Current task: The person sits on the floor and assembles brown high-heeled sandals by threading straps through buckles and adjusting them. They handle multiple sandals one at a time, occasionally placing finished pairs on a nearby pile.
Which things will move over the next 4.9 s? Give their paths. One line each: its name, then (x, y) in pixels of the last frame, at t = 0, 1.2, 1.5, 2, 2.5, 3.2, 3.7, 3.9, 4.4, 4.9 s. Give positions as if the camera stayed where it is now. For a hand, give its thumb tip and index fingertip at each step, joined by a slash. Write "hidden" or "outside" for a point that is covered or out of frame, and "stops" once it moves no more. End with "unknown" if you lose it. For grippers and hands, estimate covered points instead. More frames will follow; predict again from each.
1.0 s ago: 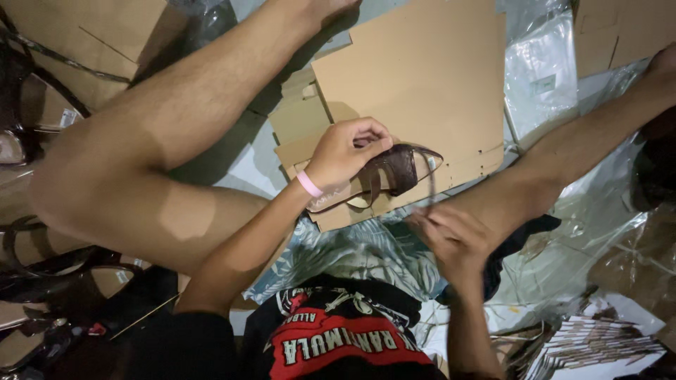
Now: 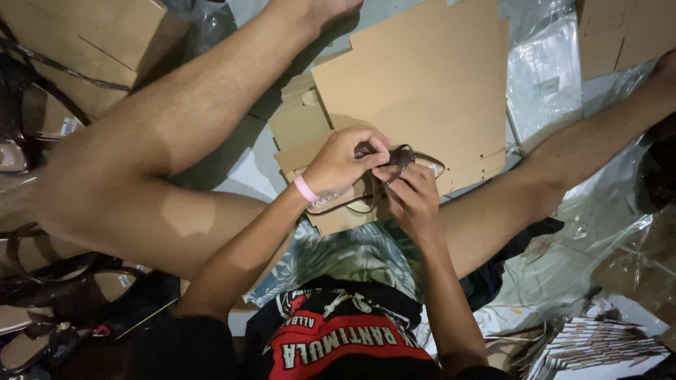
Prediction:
brown high-heeled sandal: (380, 179) (382, 185) (382, 187) (375, 189) (384, 192) (379, 163) (373, 166) (372, 168) (368, 177) (381, 176)
left hand: (387, 156)/(384, 154) (379, 150)/(380, 152) (381, 154)/(377, 152) (381, 161)/(379, 150) (386, 188)/(387, 172) (381, 163)/(375, 137) (373, 148)/(375, 130) (371, 143)/(368, 130) (362, 141)/(338, 132) (383, 158)/(365, 139)
right hand: (387, 184)/(378, 170) (459, 218)/(456, 217) (460, 231)/(461, 229) (395, 172)/(395, 161) (402, 192)/(407, 189) (393, 169)/(395, 169) (385, 164)/(388, 165) (384, 166)/(386, 171) (382, 180)/(383, 184) (402, 184)/(399, 187)

